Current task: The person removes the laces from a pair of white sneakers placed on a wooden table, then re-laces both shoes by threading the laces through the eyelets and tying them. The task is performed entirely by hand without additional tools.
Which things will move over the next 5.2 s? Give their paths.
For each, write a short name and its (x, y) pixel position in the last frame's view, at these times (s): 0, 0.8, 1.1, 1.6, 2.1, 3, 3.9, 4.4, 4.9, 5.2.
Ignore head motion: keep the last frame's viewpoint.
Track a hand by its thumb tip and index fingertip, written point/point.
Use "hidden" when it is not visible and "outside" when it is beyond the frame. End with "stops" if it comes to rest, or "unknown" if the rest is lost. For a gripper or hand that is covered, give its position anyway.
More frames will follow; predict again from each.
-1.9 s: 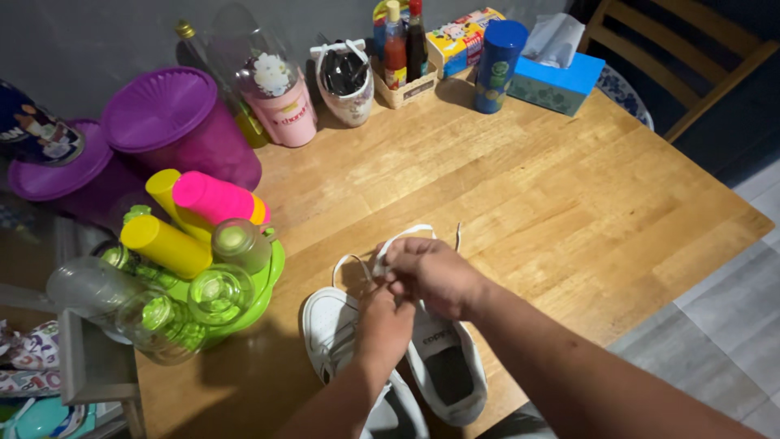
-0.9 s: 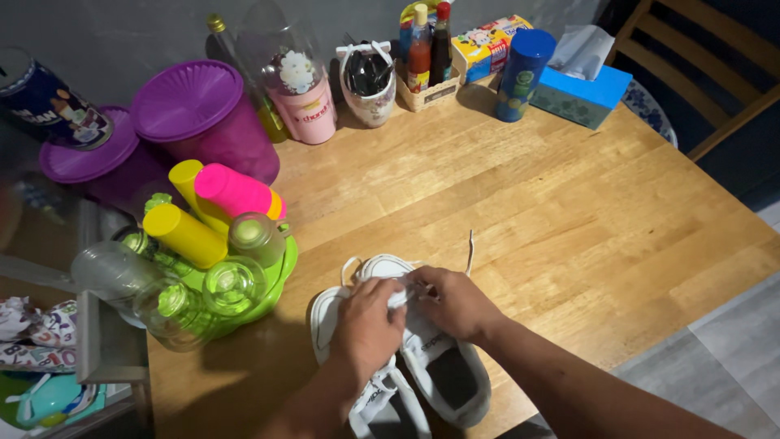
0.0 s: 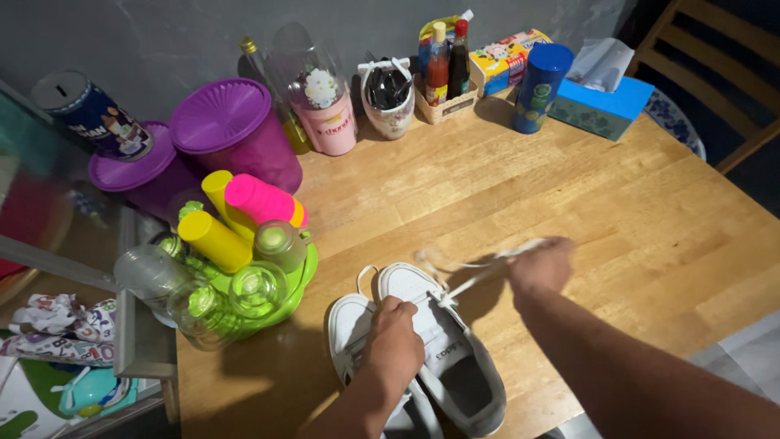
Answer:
white shoelace: (457, 287) (447, 271) (448, 272) (445, 276) (450, 263) (447, 268) (447, 274) stops
left hand: (407, 333)/(415, 309) (413, 336)/(430, 305) (441, 317)/(435, 300) (432, 307)/(422, 299) (443, 326)/(436, 315) (392, 319)/(391, 319) (400, 316)/(394, 294) (400, 316)/(383, 294) (395, 301)/(401, 301) (382, 303)/(388, 296)
right hand: (540, 242)/(542, 242) (444, 303)/(436, 296) (444, 299)/(446, 293) (450, 282)/(445, 283) (522, 203)/(519, 193) (434, 331)/(405, 306) (424, 348)/(412, 326) (417, 345)/(406, 322) (410, 345)/(404, 318) (406, 344)/(397, 315)

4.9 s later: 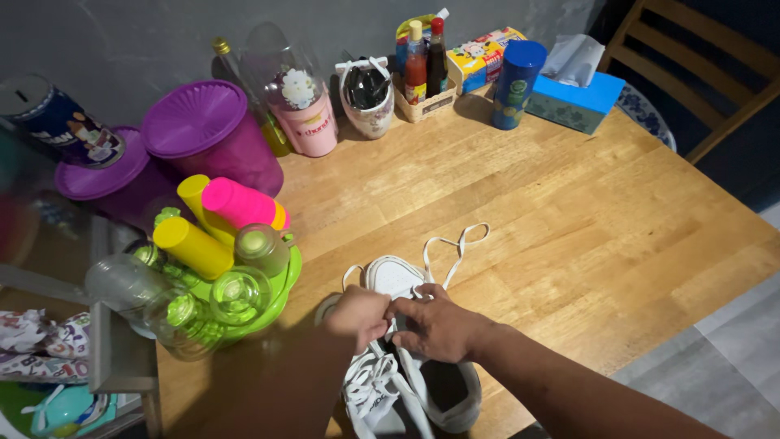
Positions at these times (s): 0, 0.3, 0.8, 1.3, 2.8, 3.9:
white shoelace: (429, 271) (430, 274) (430, 275) (392, 305) (374, 294) (387, 300)
left hand: (383, 302)/(389, 302) (370, 304)/(376, 298) (369, 297)/(381, 279) (344, 297)/(347, 291) (316, 191)/(316, 182) (342, 265)/(326, 260)
right hand: (398, 345)/(391, 319) (394, 345)/(384, 316) (407, 349)/(398, 309) (406, 348)/(400, 306) (408, 357)/(398, 323) (409, 350)/(395, 316)

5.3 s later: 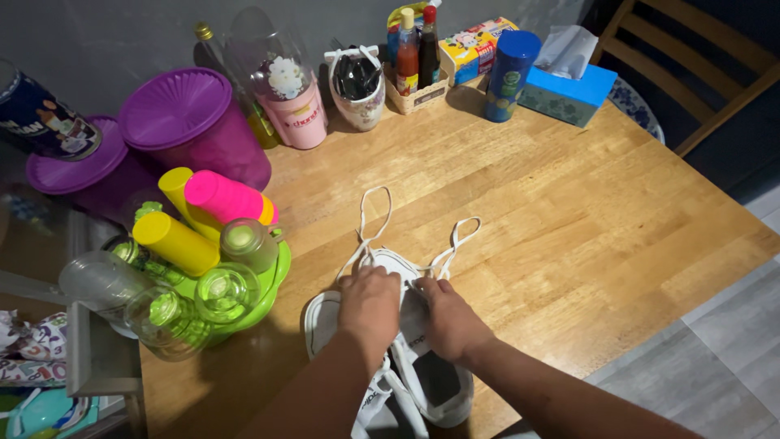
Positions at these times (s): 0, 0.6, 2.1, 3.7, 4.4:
white sneaker: (419, 337) (423, 341) (434, 341) (431, 345) (438, 342)
white shoelace: (392, 254) (397, 260) (385, 253) hidden (388, 273)
left hand: (387, 300)/(393, 290) (375, 273)/(378, 268) (390, 273)/(397, 287) unknown
right hand: (432, 317)/(415, 278) (438, 319)/(419, 289) (394, 254)/(398, 247) (406, 344)/(421, 268) (414, 292)/(412, 286)

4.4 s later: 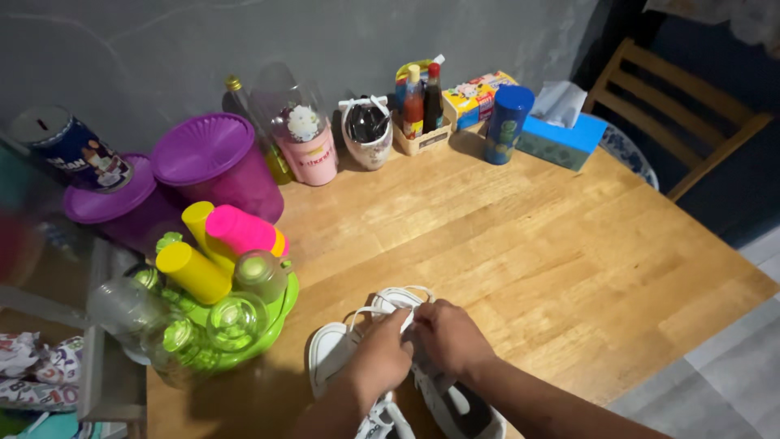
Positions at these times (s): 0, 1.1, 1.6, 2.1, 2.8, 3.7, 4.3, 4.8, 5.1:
white sneaker: (439, 373) (427, 365) (434, 374) (442, 376) (467, 368) (467, 368) (461, 361) (465, 374) (462, 360)
white shoelace: (392, 305) (375, 318) (412, 224) (434, 228) (454, 298) (518, 270) (587, 236) (455, 306) (454, 304)
left hand: (408, 339)/(410, 315) (380, 288)/(381, 298) (380, 181)/(387, 191) (362, 197)/(365, 205) (384, 298)/(389, 300) (362, 264)/(363, 270) (431, 337)/(408, 294) (402, 262)/(406, 264) (406, 271)/(402, 257)
right hand: (417, 324)/(415, 319) (425, 328)/(410, 316) (397, 337)/(394, 316) (376, 306)/(384, 272) (416, 285)/(407, 303) (495, 223)/(485, 231) (455, 182)/(451, 197) (422, 309)/(410, 305) (429, 303)/(415, 303)

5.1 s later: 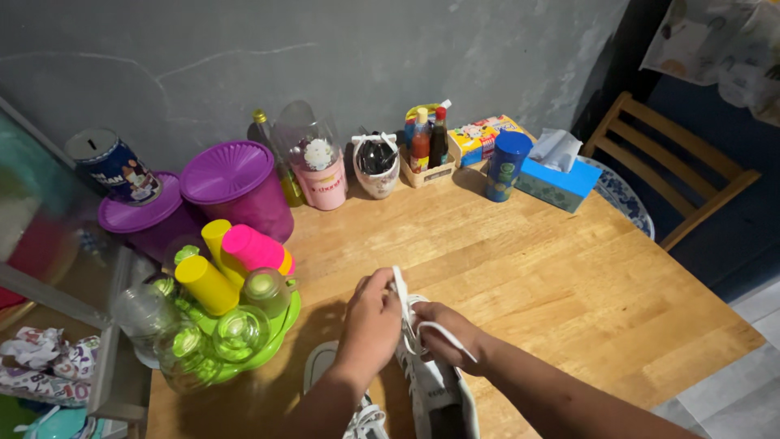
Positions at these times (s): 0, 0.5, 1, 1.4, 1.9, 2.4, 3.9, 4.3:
white sneaker: (434, 378) (441, 381) (418, 375) (420, 370) (414, 374) (408, 341) (435, 316) (448, 314)
white sneaker: (346, 406) (346, 406) (346, 406) (346, 406) (346, 406) (346, 406) (345, 408) (398, 362)
white shoelace: (409, 317) (413, 332) (412, 283) (419, 316) (436, 288) stops
left hand: (397, 297)/(395, 283) (424, 381)/(416, 374) (405, 401)/(392, 346) (406, 390)/(383, 367) (391, 386)/(390, 373) (382, 345)/(385, 333) (335, 380)/(308, 390) (361, 369)/(360, 332)
right hand: (416, 328)/(403, 327) (420, 335)/(406, 329) (420, 260)/(405, 269) (412, 311)/(404, 315) (441, 371)/(456, 351) (436, 361)/(442, 369) (445, 363)/(440, 329) (415, 392)/(402, 354)

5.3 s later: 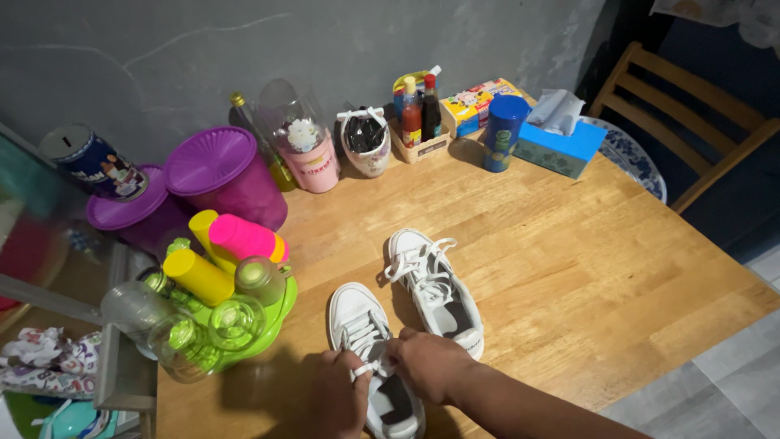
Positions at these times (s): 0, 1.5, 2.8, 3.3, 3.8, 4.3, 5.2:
white sneaker: (373, 360) (408, 356) (388, 367) (390, 372) (388, 375) (384, 371) (383, 366)
white shoelace: (368, 355) (445, 340) (386, 377) (391, 376) (376, 394) (377, 396) (373, 370)
left hand: (368, 377)/(359, 370) (378, 356)/(370, 350) (382, 347)/(384, 340) (380, 361)/(387, 345) (369, 318)/(365, 305) (367, 255)/(361, 241) (364, 286)/(357, 260)
right hand: (397, 368)/(392, 359) (399, 344)/(402, 338) (390, 342)/(394, 335) (401, 342)/(391, 316) (389, 345)/(388, 341) (392, 373)/(385, 369) (396, 339)/(403, 320)

